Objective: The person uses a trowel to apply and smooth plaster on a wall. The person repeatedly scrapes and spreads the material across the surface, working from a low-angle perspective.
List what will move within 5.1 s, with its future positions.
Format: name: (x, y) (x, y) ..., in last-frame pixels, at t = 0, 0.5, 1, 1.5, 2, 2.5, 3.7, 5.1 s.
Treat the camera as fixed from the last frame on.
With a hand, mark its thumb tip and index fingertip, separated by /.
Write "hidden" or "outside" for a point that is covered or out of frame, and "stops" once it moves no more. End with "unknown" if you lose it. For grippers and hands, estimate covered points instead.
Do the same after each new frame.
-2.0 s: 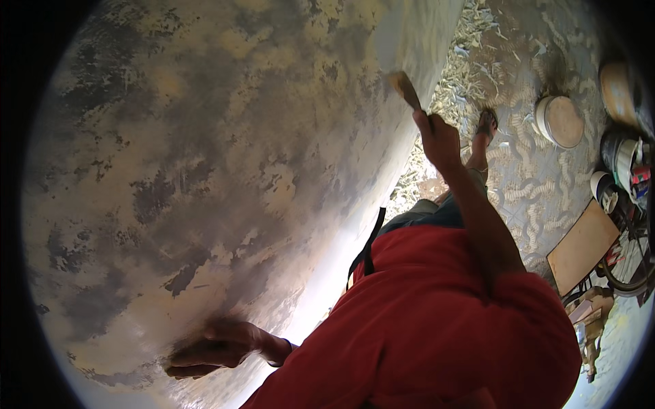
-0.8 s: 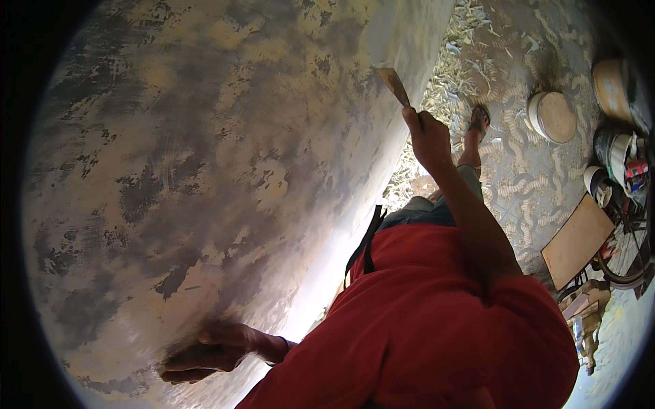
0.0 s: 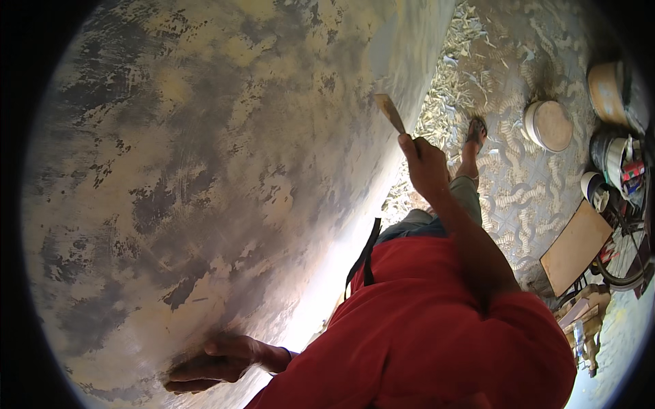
metal putty knife with red and black handle: (394, 118) (393, 98) (391, 116) (387, 94) (390, 96) (406, 112) (396, 107) (389, 96)
left hand: (203, 346)/(168, 372) (203, 344)/(168, 371) (202, 342)/(166, 372) (201, 344)/(167, 370) (200, 343)/(164, 369) (199, 344)/(165, 373) (202, 340)/(170, 370) (204, 336)/(166, 356)
right hand: (401, 136)/(411, 154) (398, 118)/(407, 138) (399, 132)/(408, 153) (391, 116)/(402, 139) (398, 125)/(400, 107) (410, 138)/(413, 114) (406, 139)/(404, 110) (394, 127)/(390, 111)

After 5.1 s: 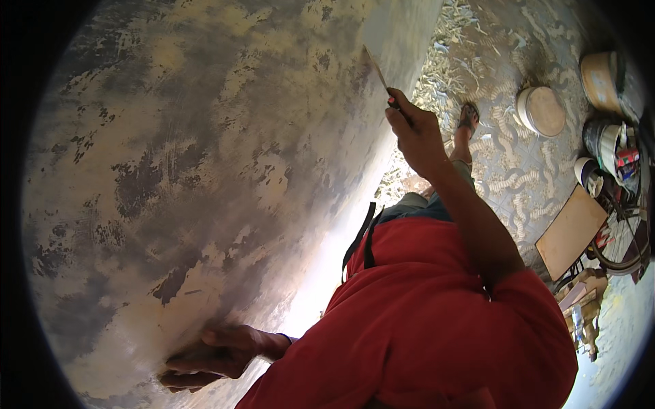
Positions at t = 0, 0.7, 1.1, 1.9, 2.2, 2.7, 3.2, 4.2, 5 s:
metal putty knife with red and black handle: (383, 81) (393, 106) (400, 89) (405, 80) (390, 77) (392, 77) (382, 71) (401, 51) (400, 102)
right hand: (390, 111)/(384, 96) (411, 130)/(403, 118) (408, 115)/(404, 104) (411, 116)/(410, 93) (401, 118)/(397, 93) (406, 119)/(402, 95) (394, 119)/(390, 93) (414, 81)/(409, 69) (409, 135)/(415, 132)

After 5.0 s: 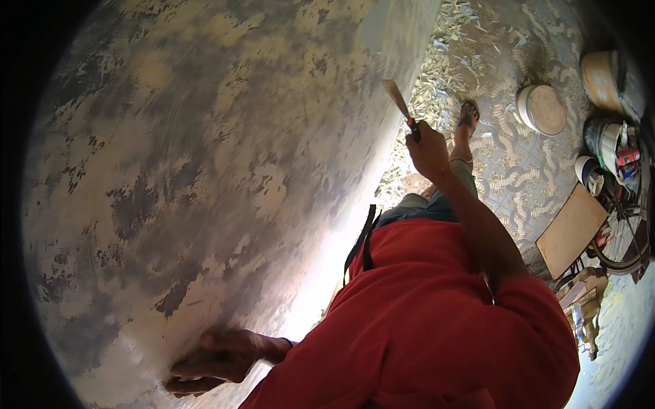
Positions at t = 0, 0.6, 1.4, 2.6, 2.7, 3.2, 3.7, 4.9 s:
metal putty knife with red and black handle: (399, 102) (402, 81) (401, 95) (397, 62) (404, 91) (389, 70) (397, 47) (398, 69)
right hand: (409, 136)/(415, 133) (410, 114)/(415, 110) (410, 124)/(413, 115) (404, 93)/(411, 99) (414, 119)/(420, 125) (396, 101)/(401, 106) (401, 82)/(408, 88) (410, 94)/(420, 96)

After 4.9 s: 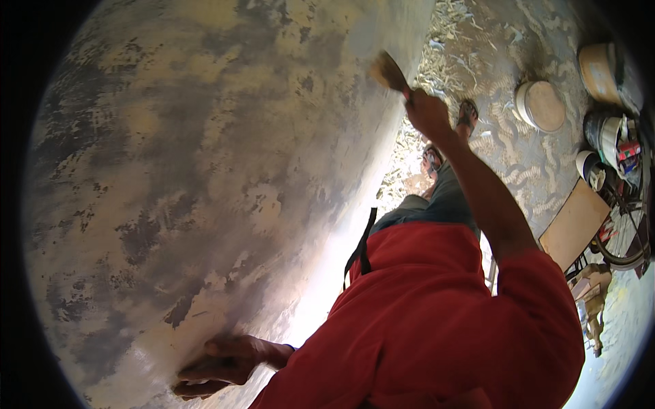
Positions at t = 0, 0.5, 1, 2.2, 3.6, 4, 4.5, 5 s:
metal putty knife with red and black handle: (393, 75) (383, 39) (383, 51) (395, 90) (383, 73) (384, 81) (387, 83) (380, 88)
right hand: (406, 99)/(416, 101) (394, 66)/(404, 71) (393, 83)/(400, 85) (406, 117)/(411, 119) (394, 110)/(401, 111) (396, 115)/(396, 108) (403, 117)/(401, 97) (390, 123)/(389, 100)

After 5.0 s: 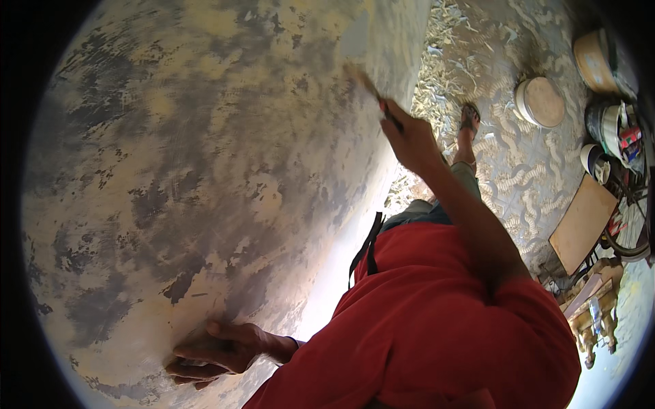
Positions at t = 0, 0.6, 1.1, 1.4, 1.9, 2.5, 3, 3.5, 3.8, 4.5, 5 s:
metal putty knife with red and black handle: (372, 90) (368, 15) (364, 80) (364, 77) (373, 104) (373, 70) (357, 92) (392, 69) (358, 65) (361, 64) (369, 70)
right hand: (384, 122)/(382, 101) (383, 45)/(382, 35) (384, 111)/(378, 99) (383, 104)/(376, 94) (387, 125)/(379, 115) (391, 96)/(385, 93) (378, 119)/(372, 119) (406, 100)/(405, 85) (382, 97)/(373, 91) (383, 87)/(373, 88) (391, 90)/(382, 91)

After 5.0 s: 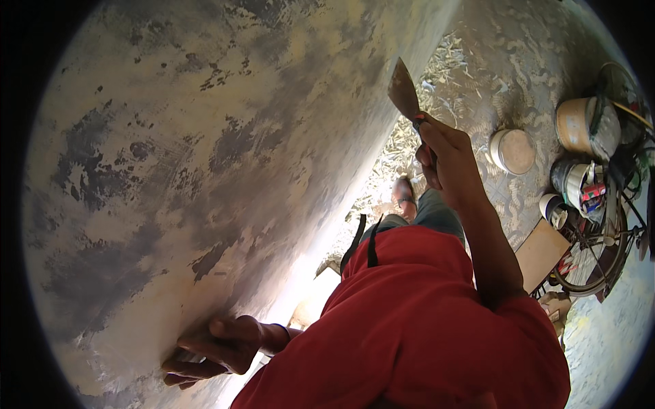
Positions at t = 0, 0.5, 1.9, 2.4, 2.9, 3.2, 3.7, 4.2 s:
metal putty knife with red and black handle: (405, 95) (413, 106) (411, 68) (424, 88) (415, 78) (424, 66) (409, 73) (411, 71)
right hand: (420, 118)/(407, 115) (423, 140)/(418, 125) (421, 94)/(412, 88) (445, 123)/(444, 109) (438, 94)/(434, 92) (454, 89)/(451, 81) (435, 88)/(434, 89) (430, 86)/(430, 84)

